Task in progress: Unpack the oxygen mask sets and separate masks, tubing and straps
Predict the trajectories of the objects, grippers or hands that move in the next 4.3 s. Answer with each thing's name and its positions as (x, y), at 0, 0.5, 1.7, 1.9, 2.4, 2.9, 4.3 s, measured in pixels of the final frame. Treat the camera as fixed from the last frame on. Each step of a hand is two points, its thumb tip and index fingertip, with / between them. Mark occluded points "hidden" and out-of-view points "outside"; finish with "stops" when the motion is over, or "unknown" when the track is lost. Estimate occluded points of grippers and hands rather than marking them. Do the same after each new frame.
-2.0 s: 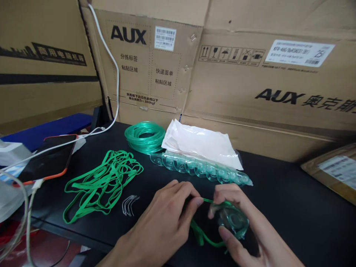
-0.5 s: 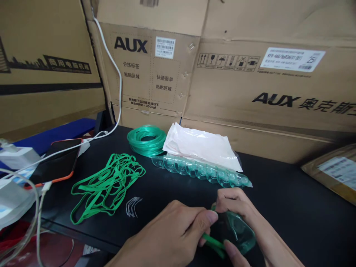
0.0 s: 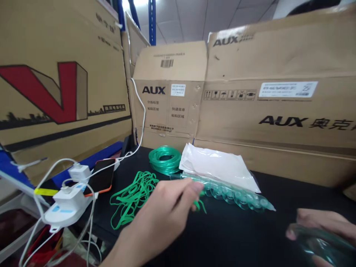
clear green oxygen mask: (254, 246) (255, 244) (223, 228) (224, 224) (222, 222) (221, 221) (230, 232)
green elastic strap: (198, 205) (143, 184) hidden hidden hidden hidden hidden
metal nose clip: hidden hidden (218, 220) (219, 214) (217, 212) (216, 211) (219, 222)
left hand: (196, 180)/(190, 209) (157, 181)/(151, 181) (214, 218)/(219, 213) (215, 212)/(214, 207) (216, 217)/(220, 222) (215, 216)/(220, 222) (219, 231)/(226, 213)

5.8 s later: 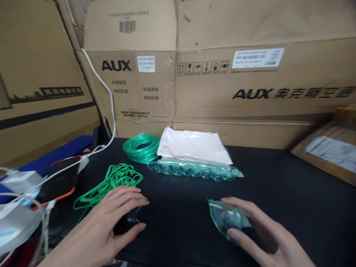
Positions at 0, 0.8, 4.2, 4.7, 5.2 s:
left hand: (143, 222)/(150, 203) (216, 172)/(226, 168) unknown

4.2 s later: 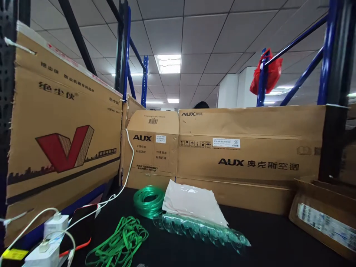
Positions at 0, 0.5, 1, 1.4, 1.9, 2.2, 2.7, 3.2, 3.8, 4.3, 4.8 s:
clear green oxygen mask: (161, 222) (161, 222) (159, 220) (152, 215) (162, 230) (191, 264) (178, 266) (178, 264) (186, 259) (184, 256) (184, 262)
metal nose clip: hidden hidden hidden hidden hidden hidden hidden outside outside (171, 255) (171, 254)

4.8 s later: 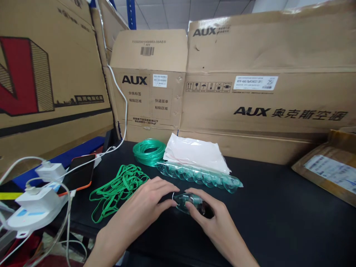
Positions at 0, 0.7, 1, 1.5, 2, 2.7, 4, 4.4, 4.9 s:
clear green oxygen mask: (187, 202) (190, 201) (190, 195) (193, 198) (195, 205) (195, 206) (194, 212) (192, 214) (199, 212)
metal nose clip: (174, 197) (178, 192) (180, 183) (187, 186) (190, 196) (190, 195) (192, 199) (192, 202) (198, 201)
left hand: (175, 202)/(181, 191) (180, 194)/(174, 190) (182, 184)/(182, 193) (187, 190)/(187, 194) (189, 200)/(191, 193) (188, 195)/(190, 196) (190, 198)/(191, 201) (190, 201)/(190, 206) (190, 197)/(195, 202)
right hand: (187, 202)/(184, 192) (187, 200)/(184, 192) (185, 200)/(185, 189) (193, 189)/(188, 183) (193, 196)/(192, 192) (194, 196)/(194, 197) (195, 200)/(194, 204) (194, 199)/(191, 204) (204, 195)/(202, 202)

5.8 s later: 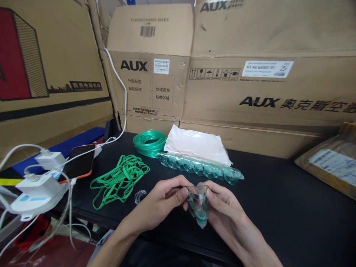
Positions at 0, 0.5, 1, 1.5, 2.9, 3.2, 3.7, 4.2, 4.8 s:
clear green oxygen mask: (199, 205) (200, 210) (207, 202) (193, 190) (220, 179) (235, 184) (223, 192) (212, 193) (207, 192)
metal nose clip: (197, 196) (199, 198) (197, 192) (186, 184) (215, 169) (230, 172) (218, 181) (206, 183) (203, 182)
green elastic strap: hidden hidden hidden hidden (179, 146) (194, 195) (192, 202) (195, 199) (205, 213)
left hand: (194, 190)/(196, 203) (196, 193)/(194, 206) (198, 195)/(192, 215) (180, 177)/(180, 190) (173, 123)/(178, 121) (182, 181)/(186, 177) (182, 212)/(191, 209) (190, 199)/(194, 203) (192, 189)/(195, 194)
right hand: (204, 190)/(196, 197) (201, 192)/(198, 205) (202, 182)/(194, 176) (185, 192)/(183, 182) (213, 175)/(209, 170) (229, 180)/(223, 178) (217, 189)/(210, 186) (209, 186)/(205, 195) (203, 187)/(198, 190)

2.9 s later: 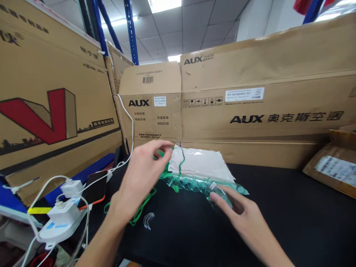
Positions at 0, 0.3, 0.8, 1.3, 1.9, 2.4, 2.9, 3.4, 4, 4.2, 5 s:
clear green oxygen mask: (219, 196) (230, 199) (220, 208) (211, 210) (207, 209) (207, 206) (207, 207) (203, 209) (202, 205) (201, 209) (204, 214)
metal nose clip: (212, 186) (225, 188) (214, 197) (206, 200) (202, 200) (202, 197) (202, 196) (197, 197) (198, 195) (196, 197) (195, 200)
green elastic strap: (177, 168) (199, 215) (197, 222) (199, 219) (209, 231) (209, 232) (209, 232) (211, 232) (209, 229) (203, 231) (206, 231)
left hand: (170, 150)/(174, 148) (186, 200)/(190, 196) (189, 234)/(197, 230) (195, 218)/(199, 223) (195, 208)/(198, 213) (195, 207)/(198, 212) (196, 208)/(199, 212) (198, 208)/(200, 215) (197, 203)/(201, 217) (196, 204)/(200, 218) (196, 208)/(199, 219)
right hand: (211, 192)/(209, 188) (223, 195)/(221, 195) (213, 205)/(209, 203) (207, 202)/(207, 213) (202, 204)/(200, 208) (202, 203)/(200, 204) (201, 204)/(203, 210) (201, 203)/(199, 192) (201, 206)/(200, 213) (202, 207)/(197, 214) (207, 202)/(208, 196)

